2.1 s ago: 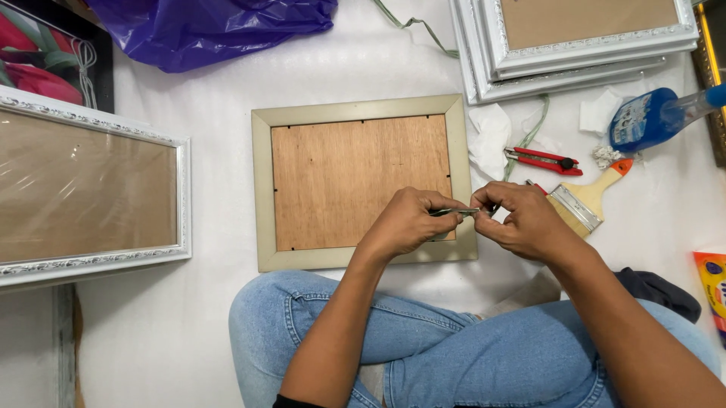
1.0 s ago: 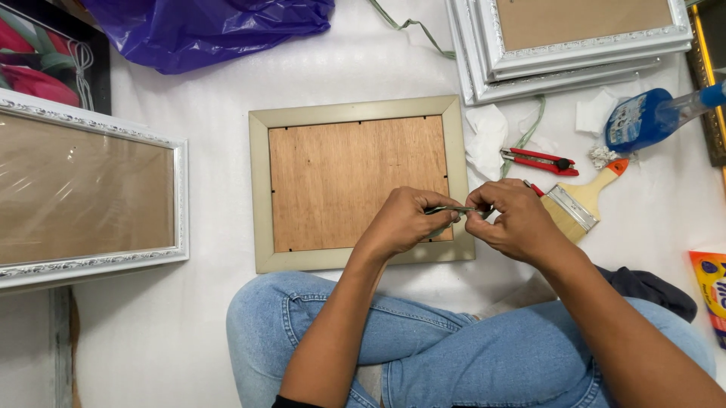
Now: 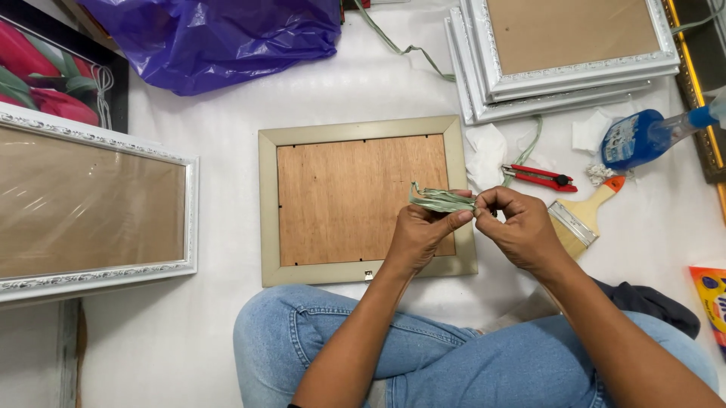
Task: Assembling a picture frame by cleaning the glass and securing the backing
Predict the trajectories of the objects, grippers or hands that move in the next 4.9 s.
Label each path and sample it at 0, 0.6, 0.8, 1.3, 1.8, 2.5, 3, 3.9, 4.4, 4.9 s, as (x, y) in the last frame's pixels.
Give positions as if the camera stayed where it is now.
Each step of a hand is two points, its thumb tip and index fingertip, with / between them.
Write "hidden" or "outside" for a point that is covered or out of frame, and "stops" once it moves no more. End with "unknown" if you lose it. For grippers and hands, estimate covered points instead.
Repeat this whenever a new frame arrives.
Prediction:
pale green raffia string: (446, 201) (438, 200) (431, 198) (449, 190) (463, 201) (469, 200) (460, 217) (456, 236) (456, 243) (447, 243)
left hand: (474, 217)/(468, 196) (460, 203)/(454, 203) (460, 201)/(454, 203) (429, 189)/(423, 169) (427, 203)/(430, 188) (430, 199)/(432, 195) (435, 197)/(430, 198) (453, 206)/(451, 207) (453, 209)/(450, 212) (452, 207)/(454, 205)
right hand: (473, 215)/(475, 215) (463, 222)/(467, 196) (465, 210)/(465, 205) (481, 209)/(480, 207) (506, 200)/(503, 202) (516, 200)/(510, 202) (487, 239)/(489, 243) (464, 263)/(463, 260) (468, 263)/(470, 249) (459, 243)/(449, 246)

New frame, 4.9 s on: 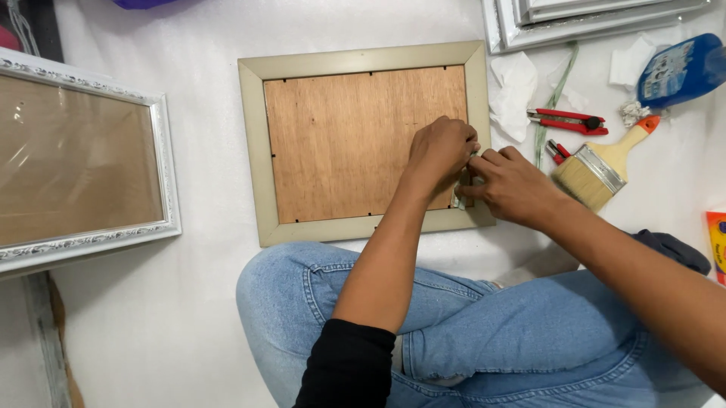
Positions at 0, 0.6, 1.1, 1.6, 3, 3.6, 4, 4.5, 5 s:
pale green raffia string: (464, 187) (468, 179) (476, 160) (475, 164) (481, 172) (481, 178) stops
red utility knife: (567, 121) (567, 121) (567, 121) (567, 121) (634, 77) (537, 149) stops
right hand: (478, 187)/(466, 190) (475, 187)/(466, 194) (484, 195)/(474, 201) (484, 202)/(470, 202) (639, 103)/(646, 89) (541, 161)/(548, 152) stops

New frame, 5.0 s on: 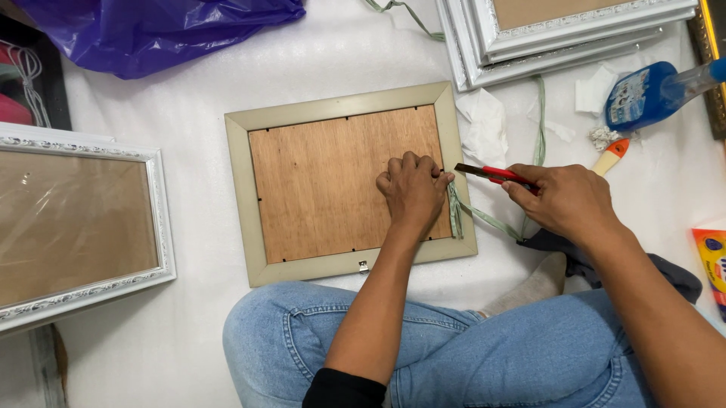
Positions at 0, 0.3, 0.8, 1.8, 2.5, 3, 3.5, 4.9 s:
red utility knife: (504, 176) (503, 175) (497, 176) (500, 176) (476, 153) (503, 178) (503, 179) (489, 174)
right hand: (509, 187)/(519, 178) (509, 187)/(520, 178) (503, 186)/(512, 177) (506, 185)/(514, 180) (480, 157)/(478, 155) (468, 171)/(468, 185) stops

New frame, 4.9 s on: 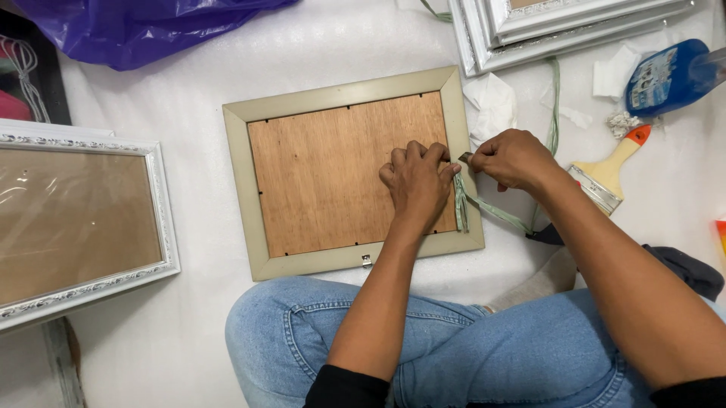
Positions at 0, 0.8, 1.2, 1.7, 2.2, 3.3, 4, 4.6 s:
beige picture frame with plywood backing: (353, 175) (353, 175) (353, 175) (352, 170) (356, 168) outside outside (28, 407)
pale green raffia string: (462, 201) (462, 197) (476, 155) (520, 126) stops
red utility knife: (499, 165) (526, 133) (587, 138) stops
left hand: (455, 168)/(446, 161) (455, 166)/(446, 160) (463, 147)/(457, 148) (293, 163)/(261, 159) (254, 164)/(231, 183) outside (167, 357)/(160, 345) (161, 355)/(164, 330)
right hand: (479, 163)/(476, 171) (516, 143)/(524, 147) (465, 168)/(469, 152) (463, 167)/(484, 148) (443, 181)/(463, 180) unknown

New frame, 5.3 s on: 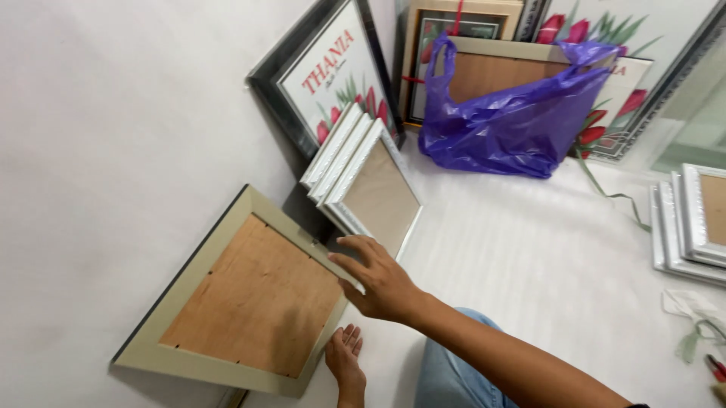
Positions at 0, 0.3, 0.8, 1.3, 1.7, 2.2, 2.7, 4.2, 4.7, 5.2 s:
beige picture frame with plywood backing: (252, 297) (279, 281) stops
purple plastic bag: (505, 125) (505, 125) (505, 125) (500, 116) (495, 122) (499, 142) (549, 197) (637, 355) (516, 223) (478, 80)
black picture frame with beige back: (499, 74) (499, 74) (499, 74) (502, 73) (503, 81) (503, 116) (577, 170) hidden hidden (675, 376)
left hand: (339, 330)/(348, 326) (439, 257)/(437, 247) (513, 100)/(519, 80) (456, 55)/(455, 29) (467, 55)/(482, 27) (469, 90)/(475, 71) (487, 101)/(525, 27) (544, 306)/(541, 281) (446, 198)/(440, 201) (478, 100)/(446, 99)
right hand: (345, 279)/(331, 254) (458, 233)/(460, 205) (538, 88)/(540, 70) (587, 62)/(599, 42) (576, 67)/(593, 51) (588, 125)/(588, 115) (689, 199)/(691, 181) unknown

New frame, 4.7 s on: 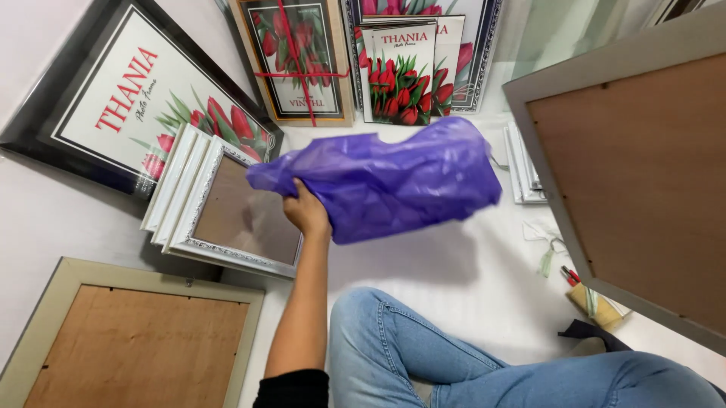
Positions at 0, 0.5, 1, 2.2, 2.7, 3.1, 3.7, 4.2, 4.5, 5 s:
purple plastic bag: (391, 181) (317, 57) (350, 109) stops
black picture frame with beige back: hidden (563, 263) (508, 241) (479, 245) (477, 245) (475, 255) stops
crumpled white tissue: (541, 231) (541, 231) (541, 231) (541, 231) (541, 231) (541, 231) (541, 231) (568, 236) (660, 218) (512, 280)
left hand: (296, 182)/(298, 185) (300, 81)/(279, 87) (416, 198)/(407, 210) (336, 217)/(382, 211) (374, 223)/(371, 215) (392, 229)/(377, 240) (394, 235)/(380, 251) (396, 228)/(379, 250) (395, 225)/(387, 254) (405, 235)/(386, 210)

